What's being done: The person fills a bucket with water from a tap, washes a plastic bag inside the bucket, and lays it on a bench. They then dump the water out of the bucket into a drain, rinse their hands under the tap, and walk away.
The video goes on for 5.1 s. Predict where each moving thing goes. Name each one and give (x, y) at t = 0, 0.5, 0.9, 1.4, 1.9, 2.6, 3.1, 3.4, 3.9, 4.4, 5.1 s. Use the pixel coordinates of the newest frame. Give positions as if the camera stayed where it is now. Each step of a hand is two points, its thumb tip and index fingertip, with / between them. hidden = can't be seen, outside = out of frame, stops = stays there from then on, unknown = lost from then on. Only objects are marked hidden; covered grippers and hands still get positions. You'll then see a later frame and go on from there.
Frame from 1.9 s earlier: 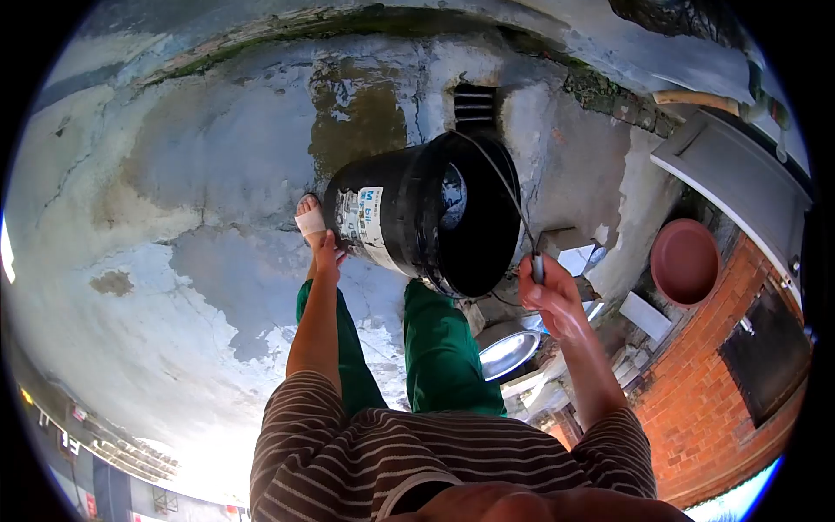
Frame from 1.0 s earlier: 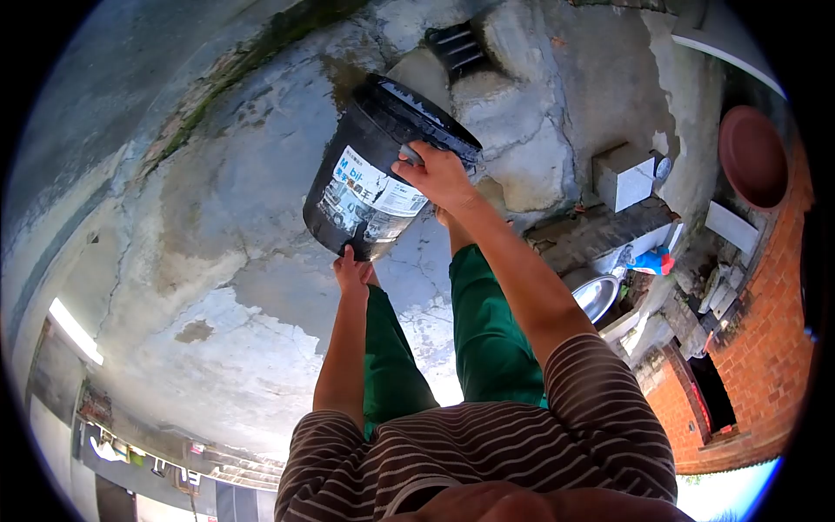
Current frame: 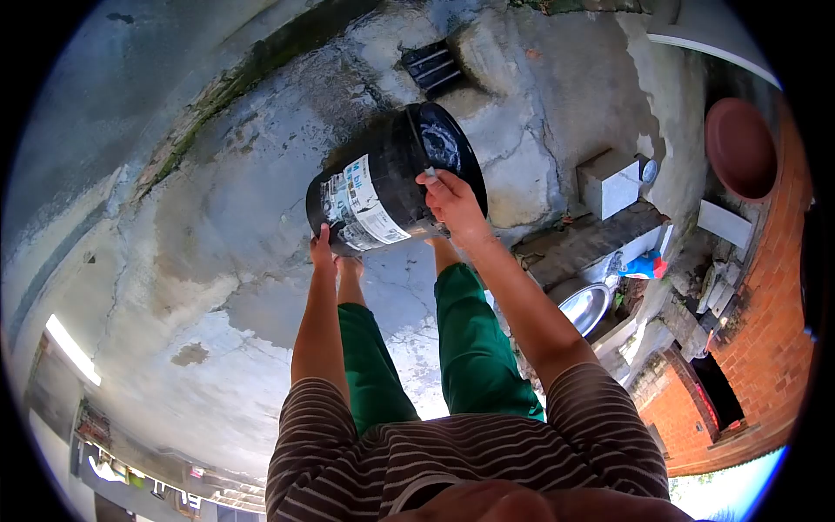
black plastic bucket: (395, 180) (377, 186) (328, 140) (346, 116) (341, 139) (353, 141) (373, 116) (389, 131) (503, 235) (544, 361) (496, 424)
left hand: (324, 223)/(324, 229) (322, 190)/(307, 183) (331, 214)/(298, 202) (303, 173)/(303, 172) (350, 180)/(334, 187) (316, 213)/(302, 215) (358, 170)/(346, 178) (374, 193)/(358, 200) (357, 276)/(349, 259) (355, 335)/(356, 323) (463, 416)/(462, 414)
right hand: (427, 178)/(418, 182) (448, 124)/(441, 125) (411, 102)/(400, 101) (413, 124)/(399, 106) (412, 139)/(403, 138) (430, 106)/(417, 104) (440, 102)/(423, 93) (456, 113)/(441, 103) (538, 250)/(530, 254) (538, 397)/(534, 392) (502, 432)/(502, 429)

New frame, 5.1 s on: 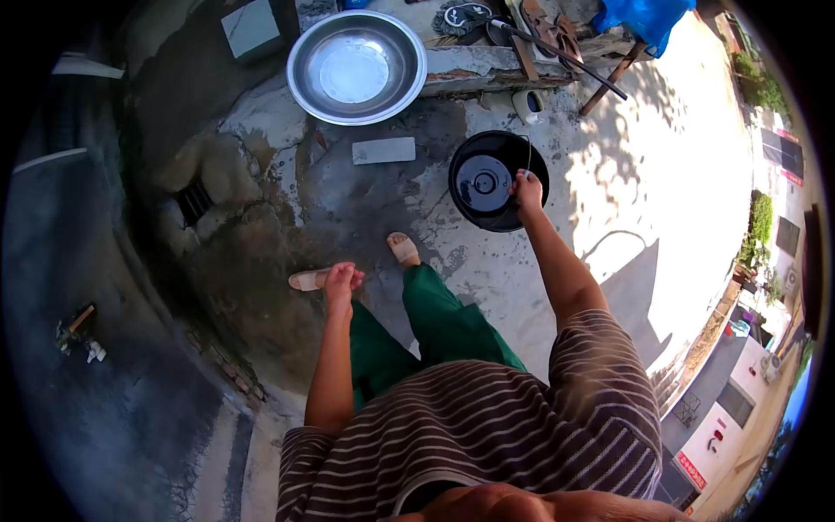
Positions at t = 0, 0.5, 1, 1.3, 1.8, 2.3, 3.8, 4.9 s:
black plastic bucket: (497, 180) (505, 155) (494, 148) stops
left hand: (349, 266)/(352, 265) (347, 253)/(349, 251) (204, 277)/(208, 275) (145, 324)/(150, 325) (122, 329)/(120, 325) (106, 306)/(104, 298) (115, 269)/(112, 266) (111, 301)/(111, 289)
right hand: (518, 173)/(517, 170) (515, 153)/(515, 146) (259, 207)/(257, 208) (91, 311)/(89, 309) (52, 349)/(54, 351) (100, 295)/(102, 301) (103, 309)/(106, 308) (114, 298)/(118, 301)

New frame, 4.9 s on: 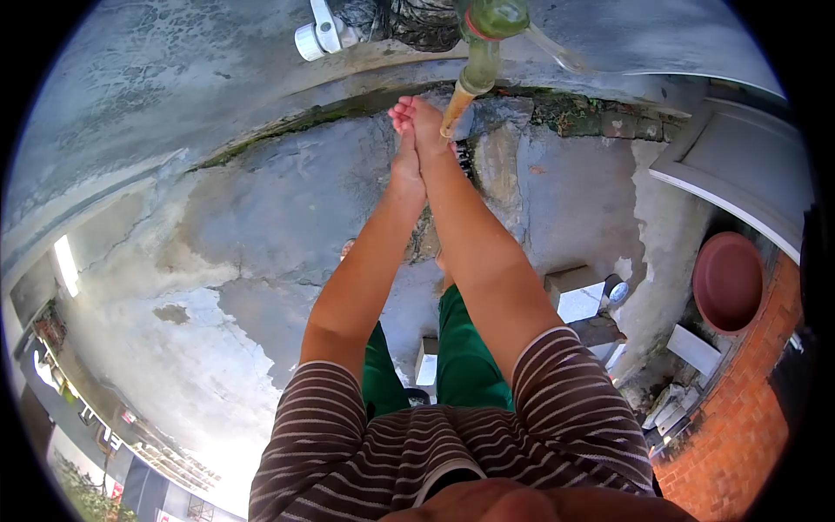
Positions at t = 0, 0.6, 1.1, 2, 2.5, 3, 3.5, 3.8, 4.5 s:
metal tap lever handle: (545, 44) (493, 39) (461, 34) outside outside hidden hidden hidden hidden
left hand: (418, 126)/(439, 135) (428, 172)/(428, 161) (441, 254)/(448, 236) (548, 348)/(562, 333) (460, 443)/(470, 436) (366, 491)/(374, 487) (347, 514)/(351, 513) outside (268, 519)/(269, 517)
right hand: (412, 96)/(402, 100) (616, 122)/(635, 63) (501, 209)/(595, 114) (495, 469)/(494, 460) (293, 472)/(292, 468) (250, 471)/(251, 467) outside (228, 484)/(224, 477) (215, 498)/(215, 495)

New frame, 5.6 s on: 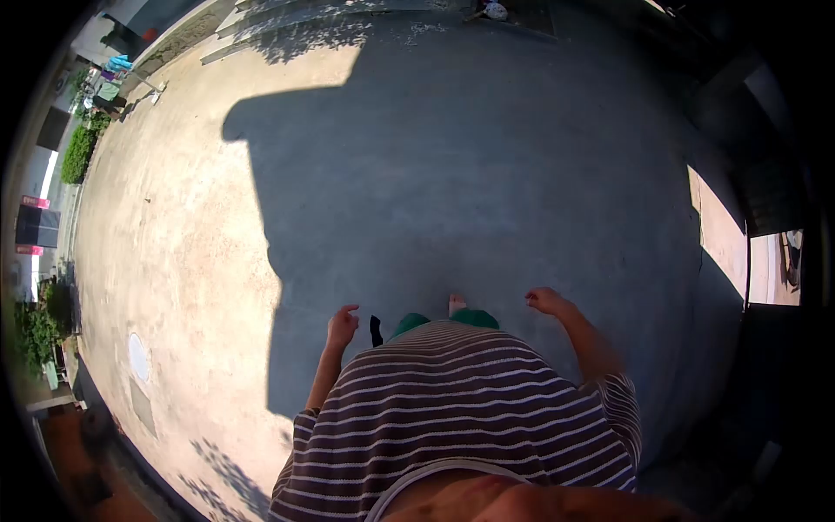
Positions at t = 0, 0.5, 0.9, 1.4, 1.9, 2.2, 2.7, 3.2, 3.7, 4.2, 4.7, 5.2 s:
left hand: (356, 319)/(356, 309) (309, 149)/(306, 143) (322, 51)/(322, 51) (306, 26)/(306, 29) outside outside outside outside outside stops
right hand: (528, 302)/(528, 297) (467, 108)/(474, 111) (445, 70)/(446, 74) outside outside outside outside outside outside outside outside outside

